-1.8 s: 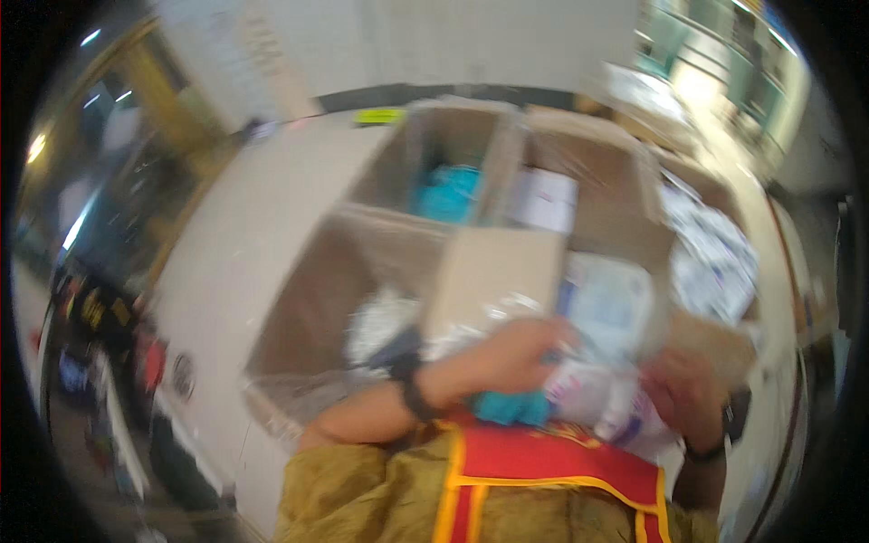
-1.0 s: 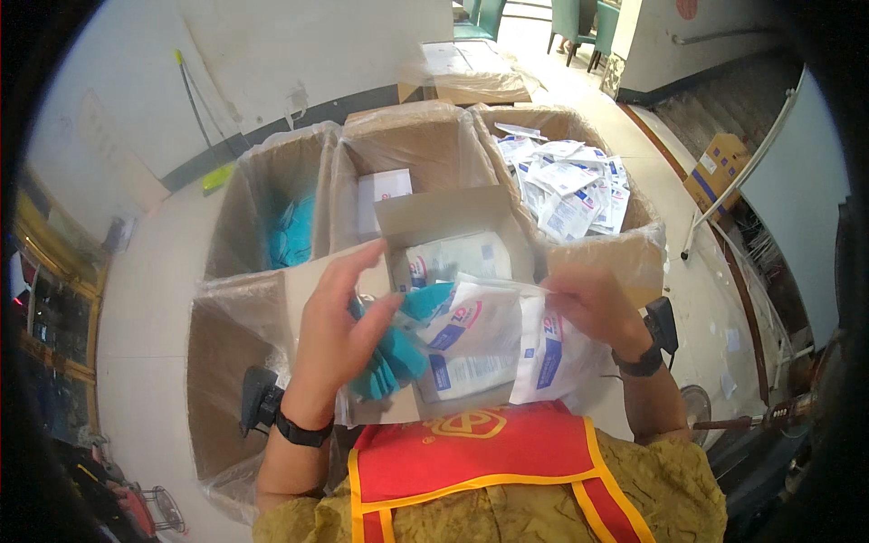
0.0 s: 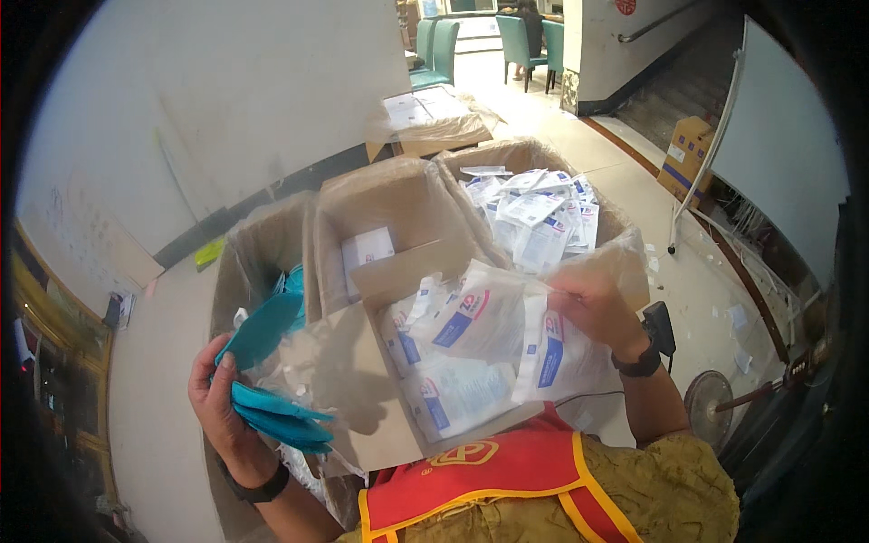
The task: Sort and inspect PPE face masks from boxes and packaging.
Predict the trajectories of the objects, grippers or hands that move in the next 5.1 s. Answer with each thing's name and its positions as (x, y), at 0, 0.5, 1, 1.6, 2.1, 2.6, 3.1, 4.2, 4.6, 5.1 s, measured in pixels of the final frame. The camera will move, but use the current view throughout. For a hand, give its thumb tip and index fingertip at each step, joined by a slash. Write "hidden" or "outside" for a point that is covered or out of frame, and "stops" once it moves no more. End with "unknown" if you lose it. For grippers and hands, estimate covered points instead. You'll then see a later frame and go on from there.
stack of teal face masks: (278, 411) (336, 380) (351, 396) (393, 440) (397, 438) (394, 445) (395, 438) (404, 414) (424, 440) (419, 436)
white and blue mask wrapper: (559, 353) (547, 356) (542, 373) (533, 397) (521, 404) (529, 385) (522, 392) hidden hidden hidden
white and blue mask packet: (472, 312) (464, 319) (454, 343) (448, 396) (436, 401) (449, 385) (444, 392) hidden hidden hidden
white and blue mask packet: hidden hidden hidden hidden hidden hidden hidden (421, 326) (431, 369) (428, 369)
left hand: (231, 357)/(226, 339) (256, 307)/(279, 343) (286, 313)/(301, 346) (417, 395)/(423, 370) (410, 383)/(413, 369) (412, 400)/(414, 379) (414, 379)/(416, 380) (387, 340)/(387, 336) (414, 369)/(415, 369) (409, 364)/(402, 369)
right hand: (552, 299)/(547, 293) (541, 305)/(539, 298) (524, 321)/(521, 314) (505, 355)/(502, 346) (493, 371)/(491, 362) (511, 336)/(509, 328) (501, 350)/(501, 342) (521, 234)/(513, 236) (428, 372)/(423, 337) (429, 356)/(430, 334)

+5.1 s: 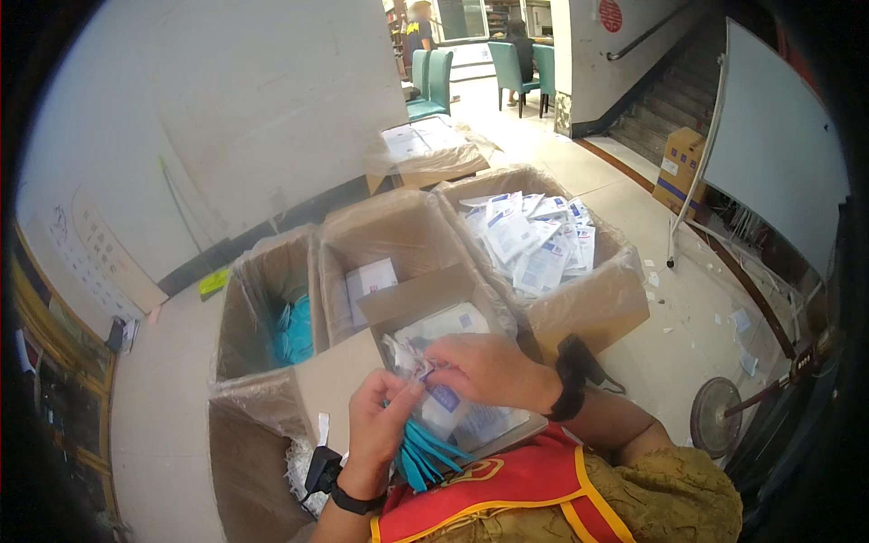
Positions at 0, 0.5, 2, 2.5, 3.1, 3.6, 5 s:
stack of teal face masks: (428, 455) (435, 457) (451, 449) (441, 451) (422, 466) (397, 433) (382, 423)
white and blue mask packet: (434, 391) (435, 397) (447, 392) (449, 390) (442, 401) (454, 387) (552, 196)
left hand: (416, 386)/(410, 392) (415, 385)/(414, 392) (424, 388)/(426, 391) (405, 379)/(409, 385) (401, 391)/(403, 394) (394, 387)/(383, 373) (354, 353)/(352, 359)
right hand: (435, 379)/(435, 358) (434, 385)/(434, 368) (445, 385)/(446, 363) (464, 381)/(446, 356) (473, 377)/(449, 321) (472, 362)/(475, 350) (566, 214)/(566, 210)

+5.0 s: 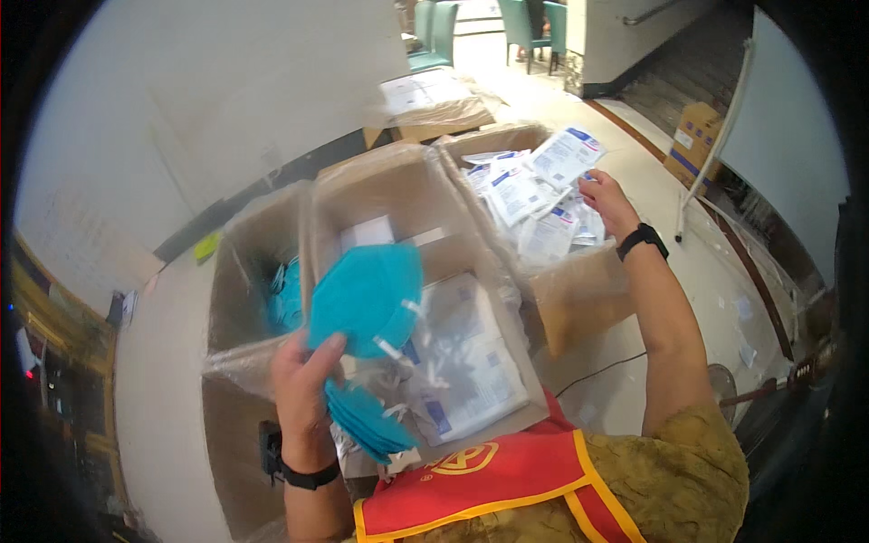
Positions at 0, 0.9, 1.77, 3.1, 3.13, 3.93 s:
stack of teal face masks: (367, 418) (376, 371) (459, 436) (404, 323) (405, 322) (420, 298)
left hand: (334, 339)/(334, 344) (295, 276)/(324, 284) (455, 468)/(433, 396) (448, 375)/(424, 297) (447, 373)/(423, 299) (431, 346)/(421, 323)
right hand: (580, 179)/(580, 174) (408, 374)/(391, 337) (491, 450)/(470, 395) (438, 335)/(392, 270) (439, 335)/(394, 270) (439, 344)/(417, 298)

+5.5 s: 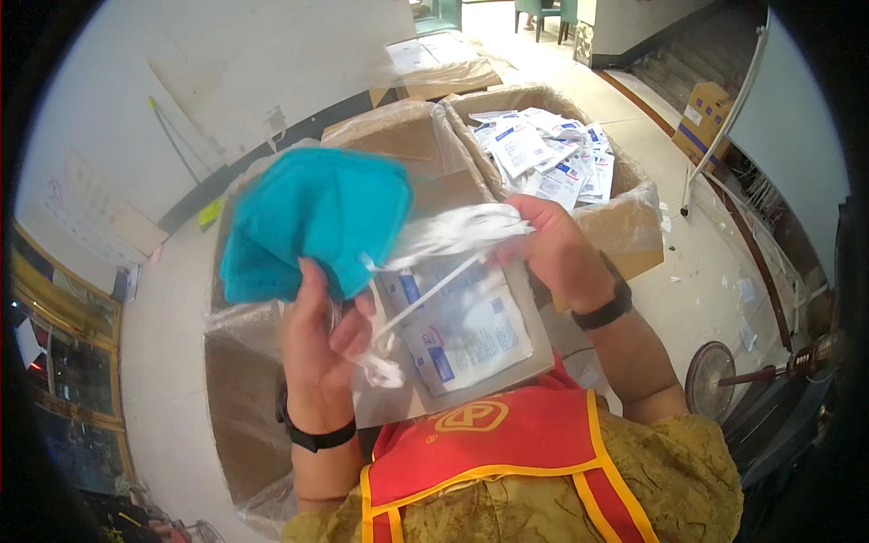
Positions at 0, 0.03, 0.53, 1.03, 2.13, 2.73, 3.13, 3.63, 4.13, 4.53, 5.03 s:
stack of teal face masks: (315, 224) (311, 219) (272, 203) (268, 207) (447, 401) (467, 378) (478, 381) (480, 386) (482, 389) (483, 383) (456, 429)
left hand: (305, 260)/(355, 256) (295, 254)/(347, 251) (259, 237)/(306, 211) (246, 252)/(320, 191) (413, 411)/(438, 359) (418, 382)/(439, 353) (427, 379)/(443, 352) (429, 387)/(444, 360) (431, 387)/(446, 361) (430, 391)/(445, 359) (401, 436)/(420, 385)
right hand: (498, 234)/(482, 214) (493, 241)/(476, 222) (475, 277)/(456, 265) (448, 327)/(433, 329) (475, 331)/(463, 320) (486, 336)/(449, 319) (478, 346)/(456, 324) (475, 339)/(456, 335) (473, 345)/(459, 343) (472, 338)/(466, 335) (532, 393)/(530, 380)

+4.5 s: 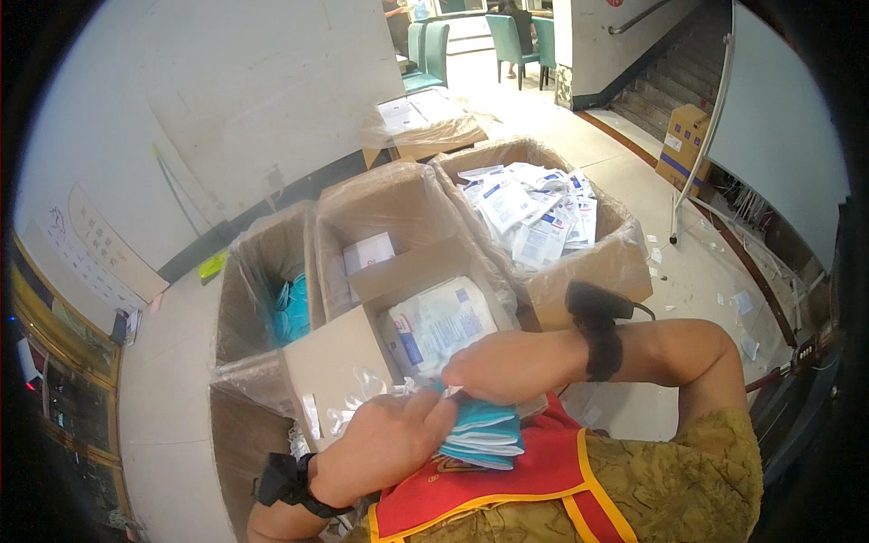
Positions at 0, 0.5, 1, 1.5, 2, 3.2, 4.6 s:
stack of teal face masks: (479, 429) (456, 470) (394, 477) (330, 426) (446, 455) (428, 441) (286, 305)
left hand: (431, 438)/(443, 409) (406, 479)/(421, 432) (352, 484)/(355, 461) (304, 438)/(293, 418) (403, 450)/(419, 440) (386, 461)/(398, 423) (266, 351)/(306, 309)
right hand: (467, 390)/(462, 387) (523, 433)/(521, 422) (594, 443)/(594, 431) (576, 363)/(582, 369) (477, 332)/(485, 343) (491, 422)/(497, 402) (404, 316)/(387, 366)

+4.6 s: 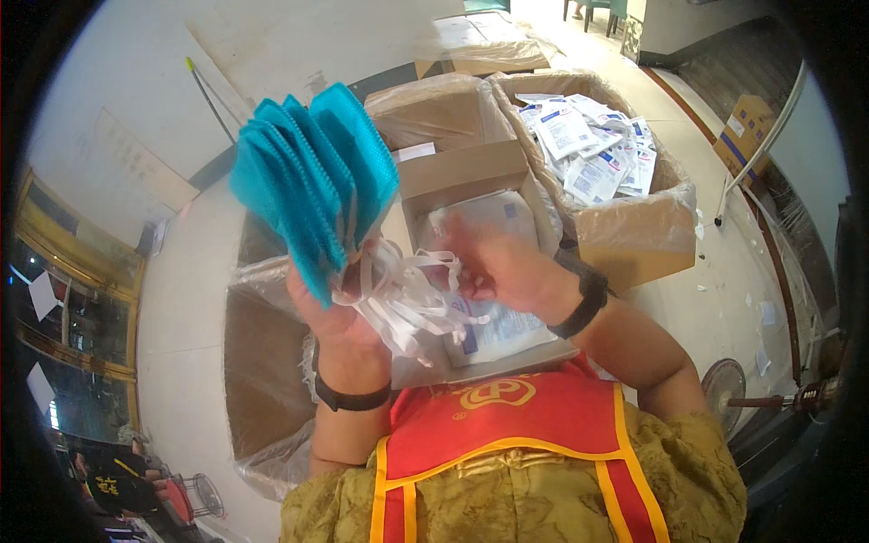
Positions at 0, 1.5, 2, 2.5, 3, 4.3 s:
stack of teal face masks: (315, 183) (334, 207) (300, 188) (311, 178) (321, 177) (436, 383)
left hand: (283, 235)/(338, 191) (298, 253)/(327, 215) (276, 232)/(323, 188) (283, 221)/(323, 178) (283, 222)/(318, 178) (384, 404)/(388, 358)
right hand: (451, 214)/(421, 271) (471, 218)/(468, 261) (445, 274)/(443, 325) (457, 312)/(445, 327) (462, 343)/(448, 332) (588, 370)/(599, 374)

